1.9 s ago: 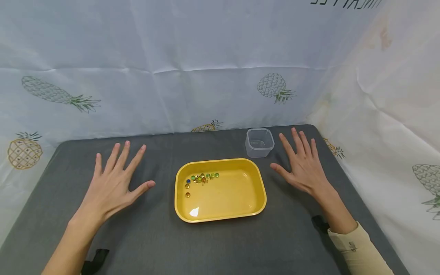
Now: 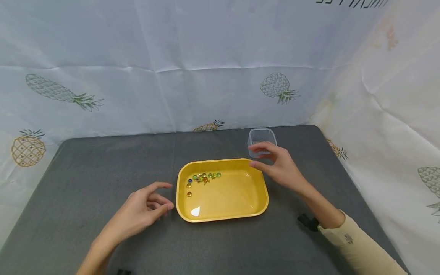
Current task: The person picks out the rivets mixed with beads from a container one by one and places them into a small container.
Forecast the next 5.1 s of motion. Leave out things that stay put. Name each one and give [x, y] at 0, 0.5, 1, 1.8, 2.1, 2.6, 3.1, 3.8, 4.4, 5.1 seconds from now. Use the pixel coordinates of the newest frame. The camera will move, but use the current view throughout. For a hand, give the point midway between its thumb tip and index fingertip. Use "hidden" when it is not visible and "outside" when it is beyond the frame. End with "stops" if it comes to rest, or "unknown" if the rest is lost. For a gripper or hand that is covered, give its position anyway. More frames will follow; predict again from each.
right hand: [251, 158] [234, 164] [223, 173] [210, 181] [211, 182] [212, 182] [211, 184] [213, 187] stops

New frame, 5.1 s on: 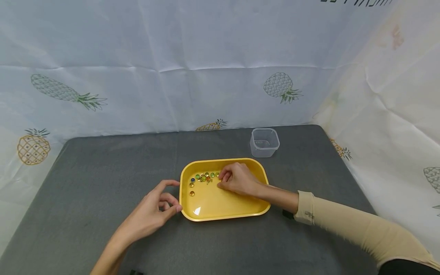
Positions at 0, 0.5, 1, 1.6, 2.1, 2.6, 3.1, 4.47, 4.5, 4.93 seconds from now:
small gold rivet: hidden hidden hidden [216, 180] [216, 177] [223, 162] [233, 150] [262, 133] stops
right hand: [218, 185] [218, 186] [216, 185] [216, 183] [216, 180] [223, 166] [234, 152] [264, 134] stops

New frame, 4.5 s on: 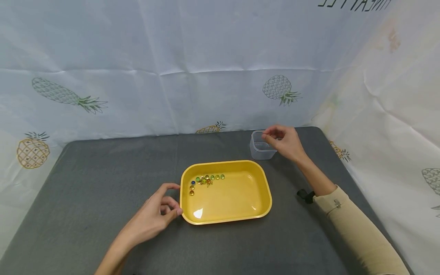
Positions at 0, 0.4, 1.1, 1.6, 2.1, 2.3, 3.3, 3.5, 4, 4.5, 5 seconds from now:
right hand: [264, 137] [266, 136] [265, 137] [265, 137] [261, 136] [259, 136] [236, 152] [229, 157] [217, 170] [209, 180] [209, 184]

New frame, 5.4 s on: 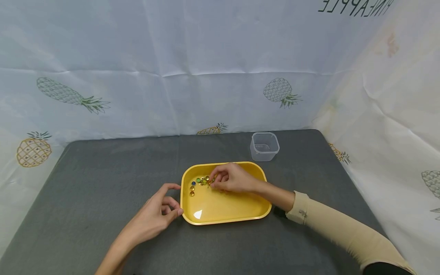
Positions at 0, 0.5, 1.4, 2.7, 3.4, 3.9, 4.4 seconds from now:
small gold rivet: hidden hidden [211, 189] [211, 189] [214, 184] [221, 172] [237, 150]
right hand: [210, 188] [211, 188] [210, 192] [211, 194] [214, 189] [222, 176] [239, 153]

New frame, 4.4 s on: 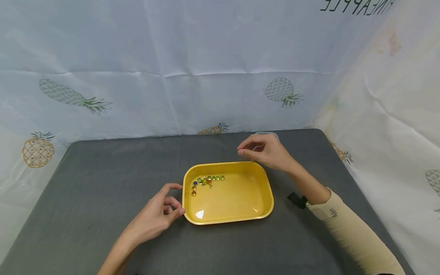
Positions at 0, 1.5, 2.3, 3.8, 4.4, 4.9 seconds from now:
small gold rivet: [238, 150] [262, 139] [258, 143] hidden hidden hidden
right hand: [240, 154] [264, 140] [261, 144] [258, 142] [239, 149] [221, 167]

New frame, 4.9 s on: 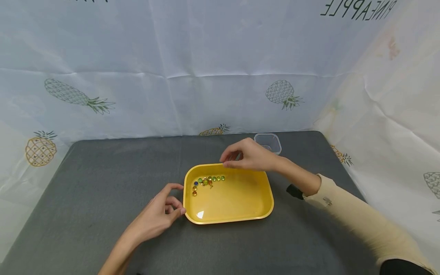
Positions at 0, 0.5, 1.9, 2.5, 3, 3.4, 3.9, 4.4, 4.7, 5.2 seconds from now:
right hand: [223, 167] [208, 181] [211, 192] [211, 193] [211, 193] [212, 193] [213, 192] [213, 191] [214, 186] [215, 181]

